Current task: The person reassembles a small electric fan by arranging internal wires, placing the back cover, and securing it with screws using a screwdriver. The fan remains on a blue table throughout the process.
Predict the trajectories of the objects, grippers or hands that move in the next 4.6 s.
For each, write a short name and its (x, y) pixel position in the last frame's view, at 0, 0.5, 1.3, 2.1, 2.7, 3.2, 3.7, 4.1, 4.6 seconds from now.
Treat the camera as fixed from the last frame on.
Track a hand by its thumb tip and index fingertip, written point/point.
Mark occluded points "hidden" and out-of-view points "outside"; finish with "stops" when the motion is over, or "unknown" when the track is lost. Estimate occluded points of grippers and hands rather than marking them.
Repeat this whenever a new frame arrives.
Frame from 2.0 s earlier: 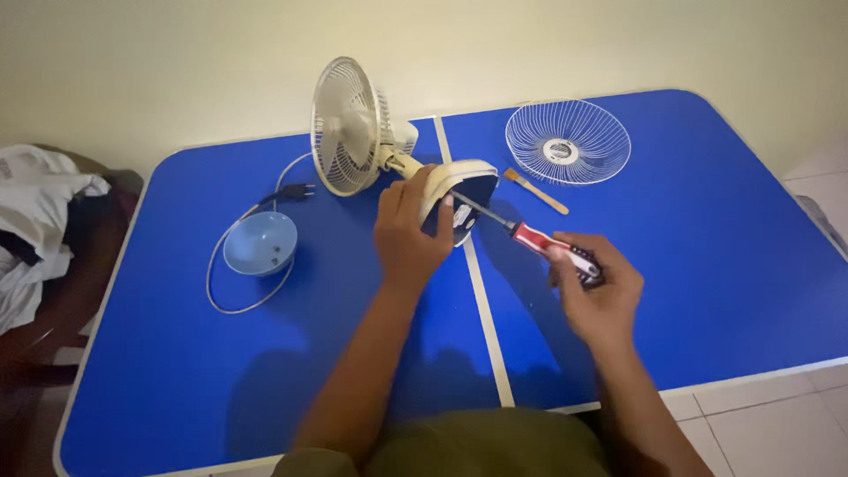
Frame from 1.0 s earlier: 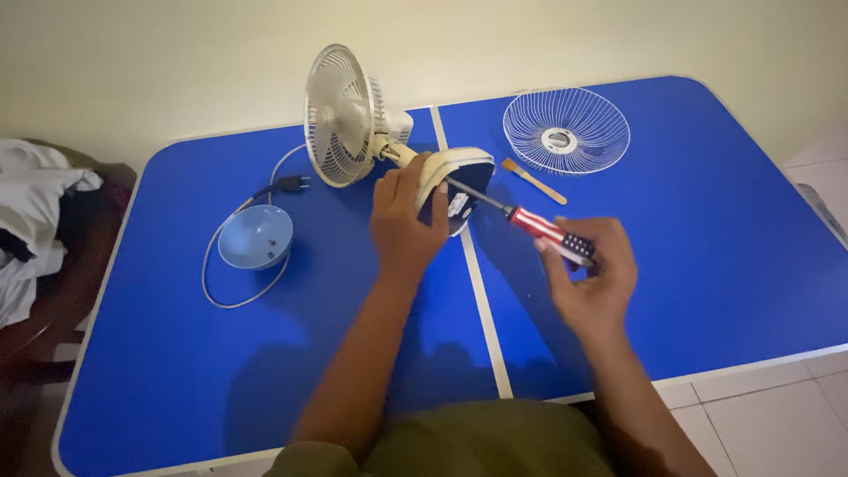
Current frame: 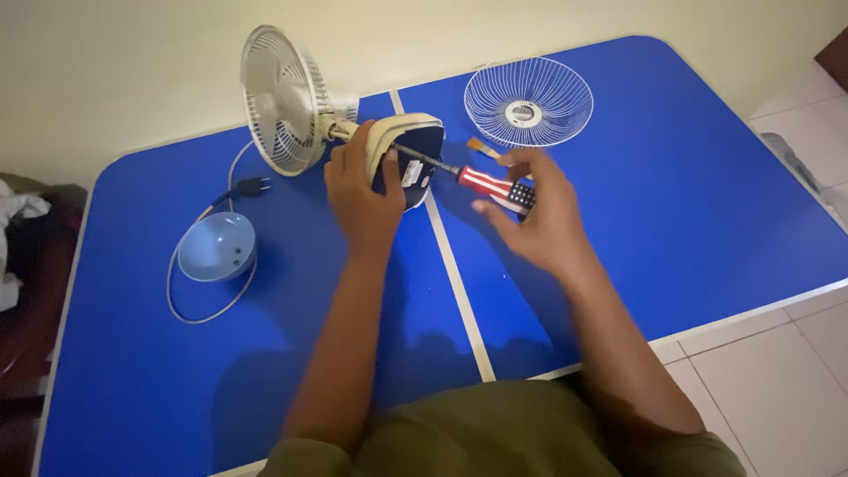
right hand: (483, 198)/(505, 170) (479, 201)/(492, 182) (488, 190)/(504, 180) (488, 189)/(499, 181) (485, 192)/(500, 176) (493, 185)/(502, 180) (488, 189)/(498, 184) (483, 197)/(505, 180) (489, 184)/(496, 179)

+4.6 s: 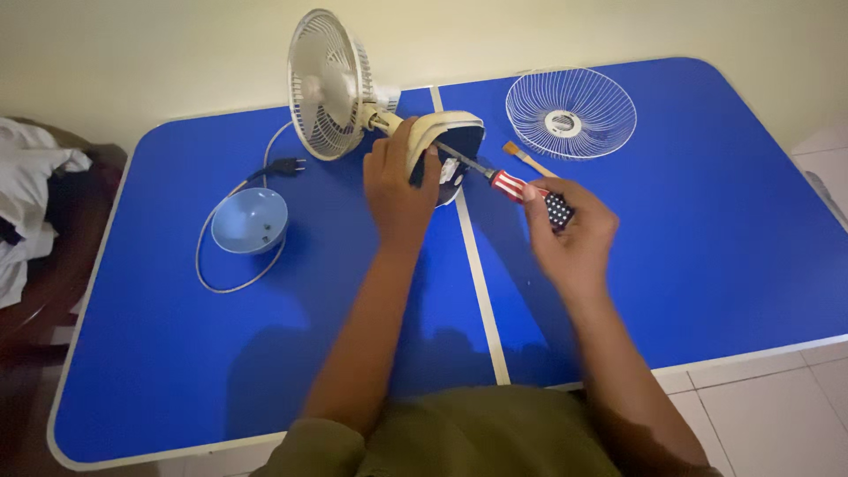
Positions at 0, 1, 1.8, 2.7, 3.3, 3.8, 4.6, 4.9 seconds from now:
screwdriver with stars-and-stripes handle: (505, 183) (503, 187) (386, 240) (461, 182) (530, 160) (525, 156) (542, 153) (539, 154)
small dark screw: hidden hidden hidden hidden (469, 179) (477, 180) (494, 160) (487, 160)
left hand: (433, 151)/(413, 119) (402, 159)/(392, 141) (283, 220)/(279, 212) (349, 173)/(345, 169) (478, 183)/(465, 164) (485, 184)/(471, 162) (430, 172)/(403, 130) (422, 178)/(402, 133)
right hand: (529, 188)/(536, 185) (531, 201)/(522, 198) (419, 245)/(402, 244) (475, 227)/(460, 204) (480, 188)/(483, 184) (489, 177)/(488, 178) (497, 163)/(502, 161) (493, 164)/(497, 160)

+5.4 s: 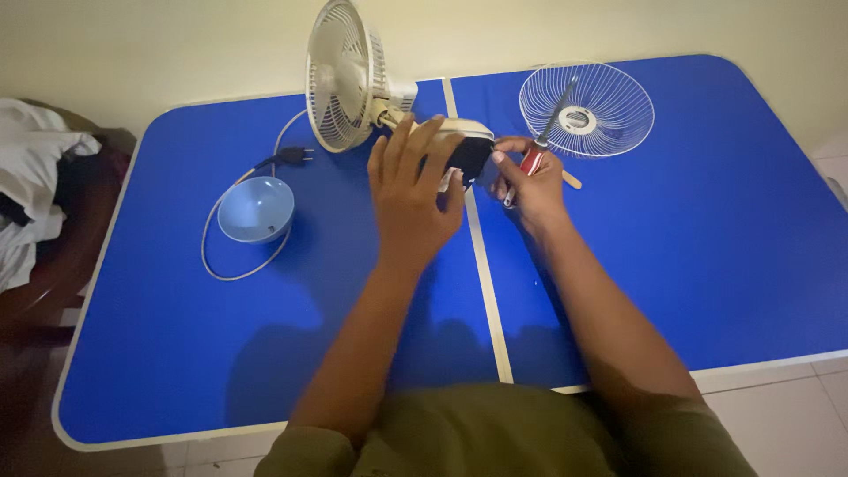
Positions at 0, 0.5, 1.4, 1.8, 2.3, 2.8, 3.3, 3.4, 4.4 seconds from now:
screwdriver with stars-and-stripes handle: (537, 150) (536, 150) (526, 151) (525, 151) (521, 152) (546, 163) (533, 203) (532, 204) (523, 211)
small dark screw: (492, 151) (488, 153) (476, 157) (474, 160) (474, 158) hidden hidden hidden hidden
left hand: (455, 172)/(453, 130) (481, 153)/(483, 119) (468, 153)/(458, 130) (468, 154)/(457, 135) (468, 147)/(457, 133) (462, 148)/(458, 130) (465, 153)/(459, 130) (463, 150)/(460, 129) (467, 158)/(459, 131)
right hand: (494, 155)/(498, 149) (495, 158)/(496, 154) (480, 162)/(485, 159) (479, 163)/(487, 163) (479, 162)/(486, 166) (535, 189)/(537, 169) (539, 223)/(542, 198) (537, 223)/(539, 198) (529, 233)/(538, 209)

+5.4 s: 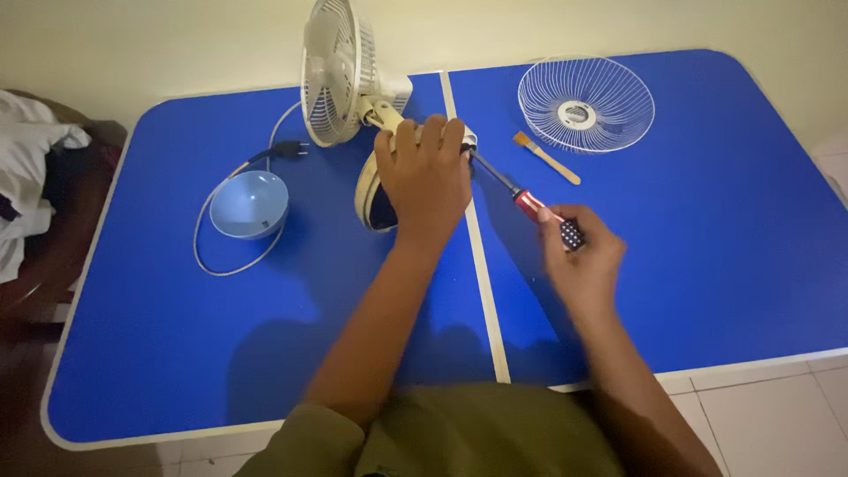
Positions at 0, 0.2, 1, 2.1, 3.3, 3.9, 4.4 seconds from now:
right hand: (541, 212)/(551, 207) (534, 221)/(563, 201) (539, 208)/(566, 196) (547, 206)/(559, 202) (542, 205)/(563, 194) (536, 212)/(566, 195) (536, 204)/(557, 197)

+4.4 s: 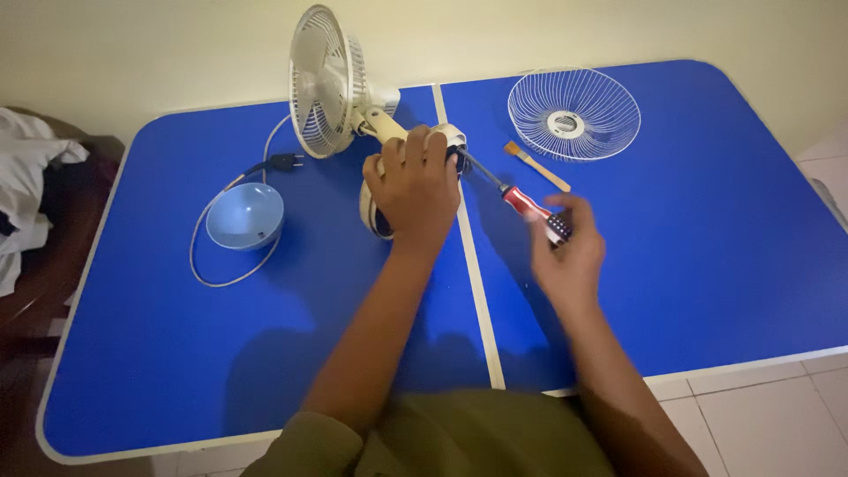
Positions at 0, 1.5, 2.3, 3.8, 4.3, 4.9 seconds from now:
right hand: (527, 213)/(548, 205) (542, 207)/(549, 207) (535, 210)/(547, 206) (529, 211)/(545, 210) (529, 211)/(532, 215) (517, 220)/(528, 215)

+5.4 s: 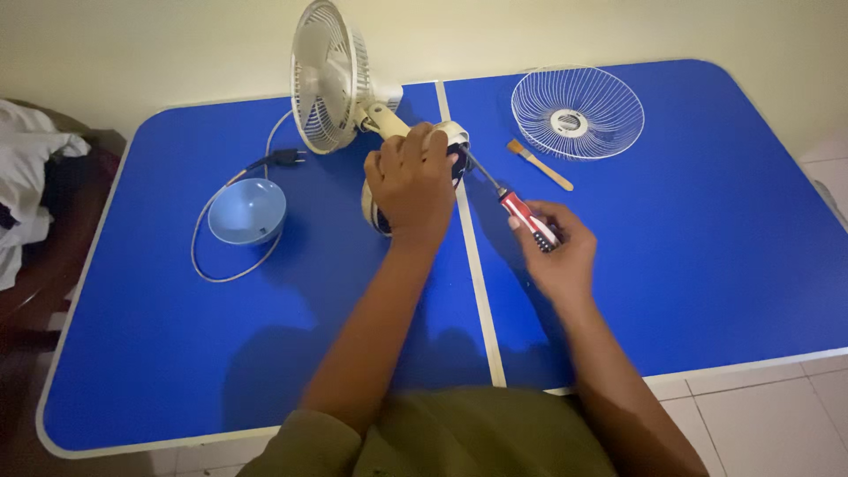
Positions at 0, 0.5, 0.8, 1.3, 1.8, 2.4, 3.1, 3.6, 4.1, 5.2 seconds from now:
left hand: (455, 154)/(437, 138) (455, 159)/(439, 141) (453, 157)/(438, 139) (452, 159)/(436, 138) (451, 159)/(435, 137) (451, 162)/(440, 134) (451, 163)/(455, 148) (453, 165)/(456, 145) (456, 166)/(458, 143) (461, 172)/(457, 140)
right hand: (515, 222)/(528, 208) (515, 223)/(525, 199) (516, 223)/(519, 196) (531, 212)/(548, 198) (533, 213)/(550, 200) (537, 209)/(544, 205) (546, 204)/(539, 211) (549, 204)/(540, 209) (547, 202)/(535, 208) (527, 211)/(528, 198)

